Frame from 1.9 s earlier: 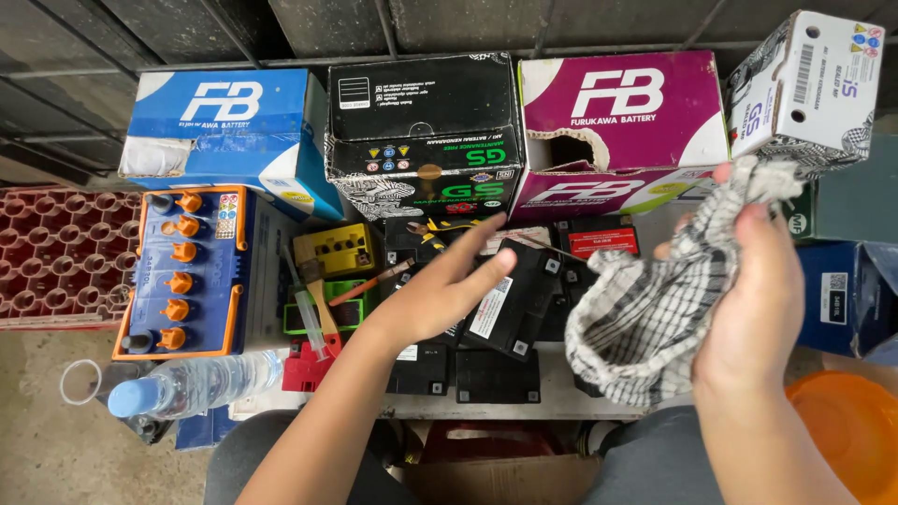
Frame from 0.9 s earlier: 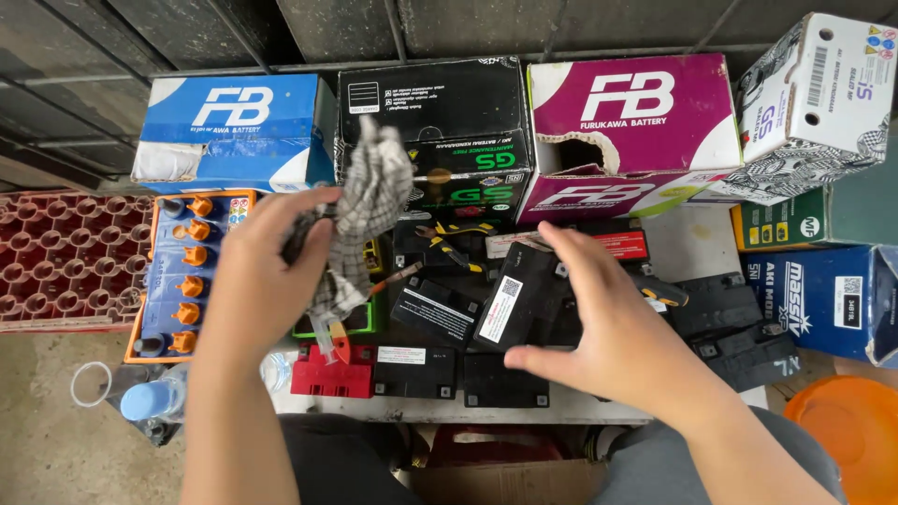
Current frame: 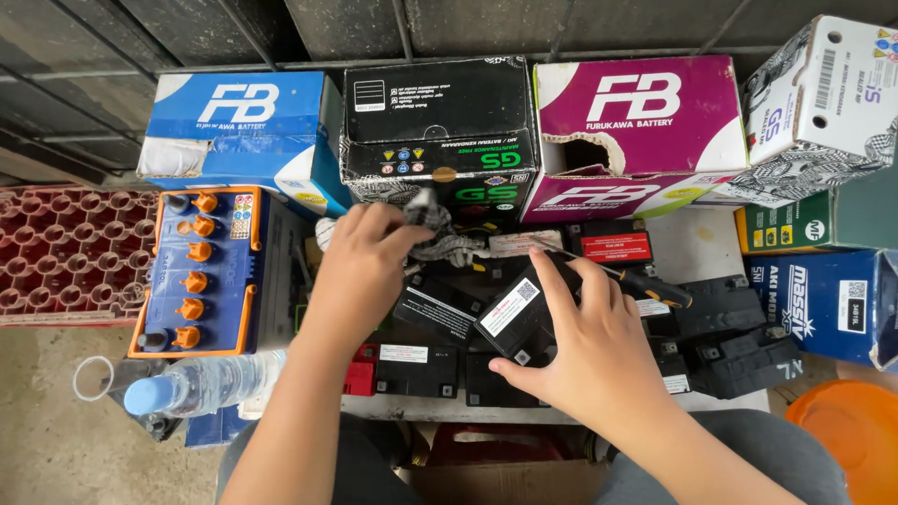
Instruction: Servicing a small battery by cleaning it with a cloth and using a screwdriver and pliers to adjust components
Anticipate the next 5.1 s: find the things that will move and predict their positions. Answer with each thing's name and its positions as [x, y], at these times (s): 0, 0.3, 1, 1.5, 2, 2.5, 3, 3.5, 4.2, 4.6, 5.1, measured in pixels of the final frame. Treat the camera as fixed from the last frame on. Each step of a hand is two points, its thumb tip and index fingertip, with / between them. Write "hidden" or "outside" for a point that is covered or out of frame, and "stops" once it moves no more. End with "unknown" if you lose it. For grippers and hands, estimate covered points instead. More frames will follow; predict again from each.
checkered cloth: [428, 231] [434, 233] [407, 243] stops
black and orange screwdriver: [626, 278] [626, 278] [626, 278] [626, 278] [626, 278] [626, 278] [643, 268] [750, 219] [764, 219] [767, 231] [757, 233]
left hand: [377, 252]/[424, 228] [408, 254]/[424, 229] [526, 367]/[518, 274] [512, 355]/[529, 275] [526, 341]/[532, 276] [475, 280]/[485, 242] [527, 312]/[537, 279] stops
right hand: [497, 371]/[540, 251] [495, 378]/[543, 248] [505, 373]/[585, 246] [585, 351]/[613, 234] [576, 326]/[601, 321] [623, 275]/[629, 267] [639, 281]/[640, 266] [806, 171]/[823, 129] [791, 206]/[836, 177] [792, 204]/[840, 183] [790, 202]/[831, 186]

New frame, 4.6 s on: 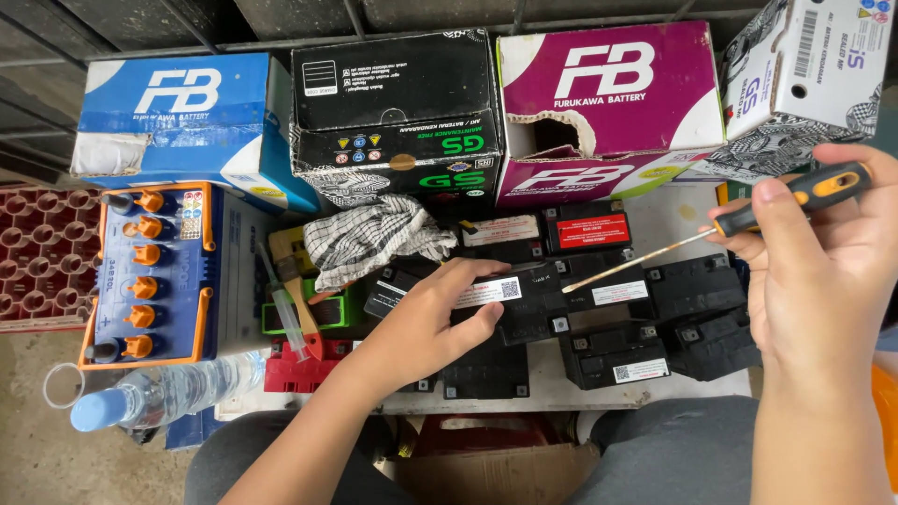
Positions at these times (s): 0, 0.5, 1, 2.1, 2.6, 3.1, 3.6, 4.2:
right hand: [769, 182]/[820, 158] [767, 180]/[811, 161] [763, 179]/[807, 161] [768, 177]/[804, 164] [777, 177]/[816, 164] [762, 180]/[804, 163] stops

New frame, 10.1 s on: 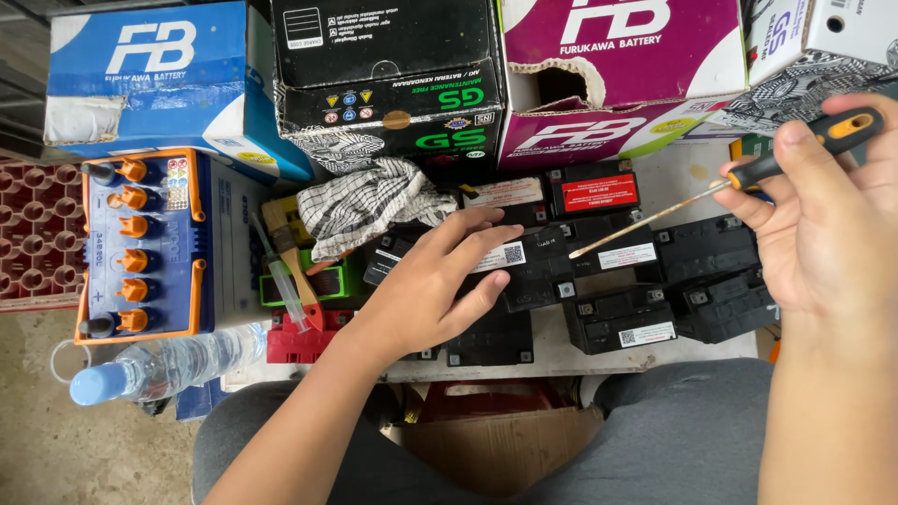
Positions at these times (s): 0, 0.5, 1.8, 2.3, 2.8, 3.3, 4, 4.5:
left hand: [503, 277]/[518, 231] [507, 282]/[531, 255] [509, 284]/[535, 262] [509, 284]/[535, 263] [510, 284]/[533, 262] stops

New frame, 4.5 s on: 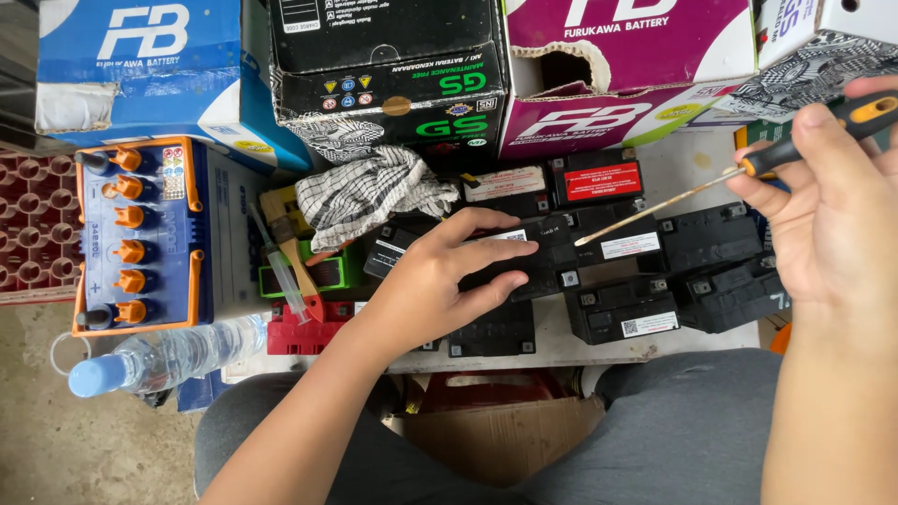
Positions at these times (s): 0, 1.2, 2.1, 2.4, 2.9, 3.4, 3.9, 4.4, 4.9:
black and orange screwdriver: [745, 166] [741, 166] [730, 170] [728, 169] [726, 168] [741, 157] [749, 156] [767, 168] [694, 190]
black battery cap strip: [544, 258] [544, 258] [544, 258] [544, 257] [544, 255] [468, 188] [432, 187] [417, 249] [411, 256]
left hand: [519, 280]/[534, 249] [521, 280]/[535, 249] [521, 280]/[536, 246] [520, 281]/[533, 247] [518, 273]/[529, 241] [446, 207]/[459, 179] [423, 229]/[431, 143] [404, 263]/[433, 219] [404, 254]/[431, 222]
right hand: [810, 111]/[843, 92] [798, 113]/[837, 96] [783, 118]/[821, 104] [781, 116]/[813, 107] [781, 119]/[808, 111] [805, 111]/[839, 97] [820, 106]/[851, 83] [818, 115]/[864, 65] [669, 164]/[693, 113]

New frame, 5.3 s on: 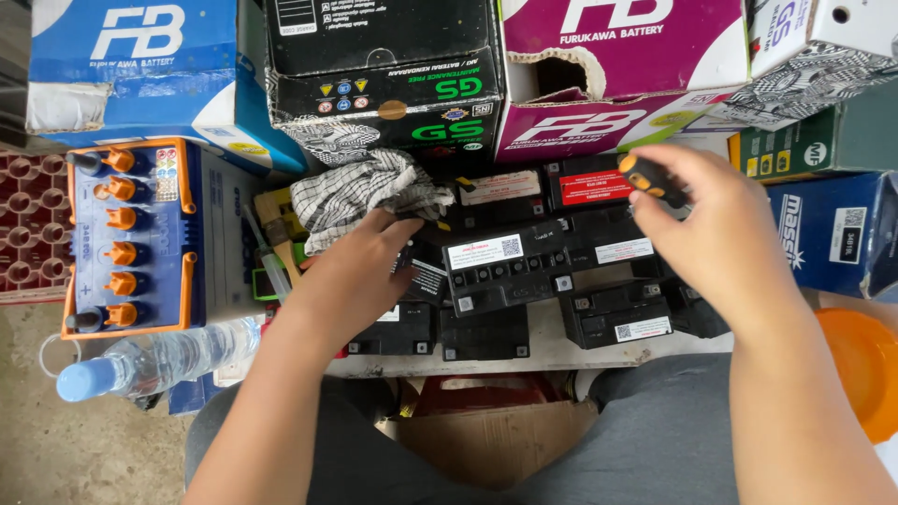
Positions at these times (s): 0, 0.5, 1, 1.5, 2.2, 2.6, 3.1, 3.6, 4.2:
checkered cloth: [365, 191] [365, 191] [365, 191] [365, 191] [365, 191] [365, 191] [365, 191] [392, 191] [360, 194]
black and orange screwdriver: [657, 184] [602, 245] [614, 225] [606, 256] [611, 269] [608, 249] [603, 250] [577, 227] [577, 227]
left hand: [412, 272]/[418, 221] [470, 326]/[472, 241] [467, 324]/[473, 225] [470, 321]/[476, 235] [469, 320]/[477, 235] [470, 319]/[477, 235] [381, 264]/[397, 207] [380, 206]/[392, 176] [343, 258]/[336, 231]
right hand: [640, 200]/[632, 154] [634, 251]/[588, 243] [609, 275]/[598, 277] [583, 293]/[593, 257] [607, 320]/[623, 294] [618, 310]/[633, 263] [614, 297]/[634, 250] [598, 229]/[633, 185] [591, 218]/[609, 178]

